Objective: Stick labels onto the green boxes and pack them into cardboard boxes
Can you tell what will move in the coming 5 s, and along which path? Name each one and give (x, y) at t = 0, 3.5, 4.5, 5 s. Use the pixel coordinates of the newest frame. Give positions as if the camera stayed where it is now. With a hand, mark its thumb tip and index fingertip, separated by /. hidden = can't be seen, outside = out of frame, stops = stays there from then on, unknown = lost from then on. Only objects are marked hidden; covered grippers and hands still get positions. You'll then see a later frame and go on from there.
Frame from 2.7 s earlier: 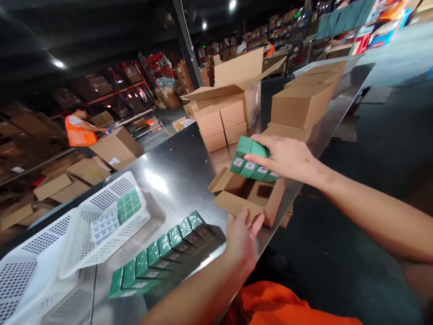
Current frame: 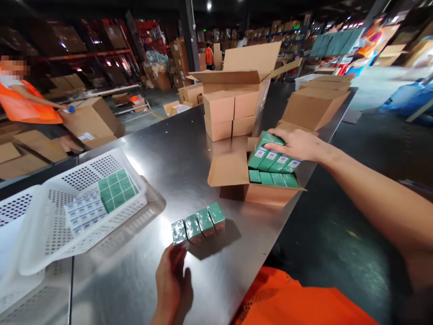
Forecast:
small cardboard box: (269, 183) hidden (247, 199) (243, 204)
left hand: (186, 272)/(174, 246) (242, 217)/(229, 203) (238, 221)/(242, 210) (231, 222)/(231, 216)

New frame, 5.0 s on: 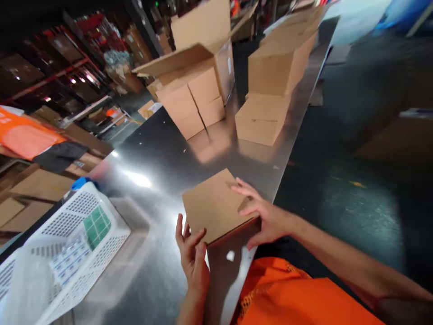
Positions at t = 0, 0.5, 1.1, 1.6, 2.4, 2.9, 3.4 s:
small cardboard box: (218, 208) (251, 129) (262, 94) stops
small cardboard box: (177, 104) (177, 104) (171, 97) (181, 115) (176, 206) (181, 218) (189, 276)
left hand: (199, 240)/(200, 232) (221, 206)/(202, 168) (170, 209)/(161, 205) (169, 208)/(161, 204) (159, 222)/(154, 214) (154, 237)/(153, 226) (179, 300)/(160, 279)
right hand: (248, 245)/(239, 214) (261, 162)/(285, 152) (183, 116)/(171, 91) (183, 140)/(183, 126) (189, 206)/(179, 193) (160, 248)/(147, 203) (141, 265)/(135, 224)

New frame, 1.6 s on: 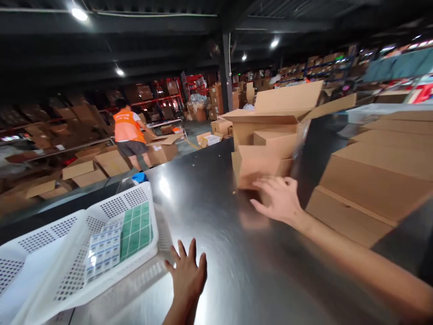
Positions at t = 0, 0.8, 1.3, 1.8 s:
small cardboard box: (257, 167) (224, 266) (225, 288) outside
left hand: (200, 252)/(192, 239) (199, 276)/(191, 254) (193, 296)/(190, 273) outside
right hand: (253, 192)/(256, 177) (253, 289)/(237, 255) (196, 322)/(195, 240) outside/(189, 270)

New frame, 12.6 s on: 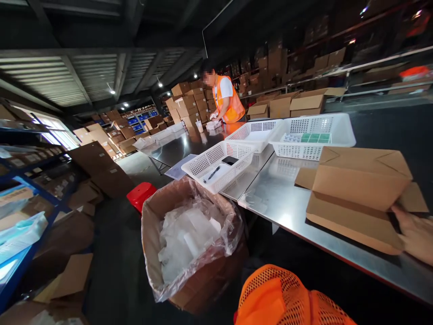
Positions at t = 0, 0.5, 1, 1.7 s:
green spray can: hidden hidden (189, 148) (279, 113)

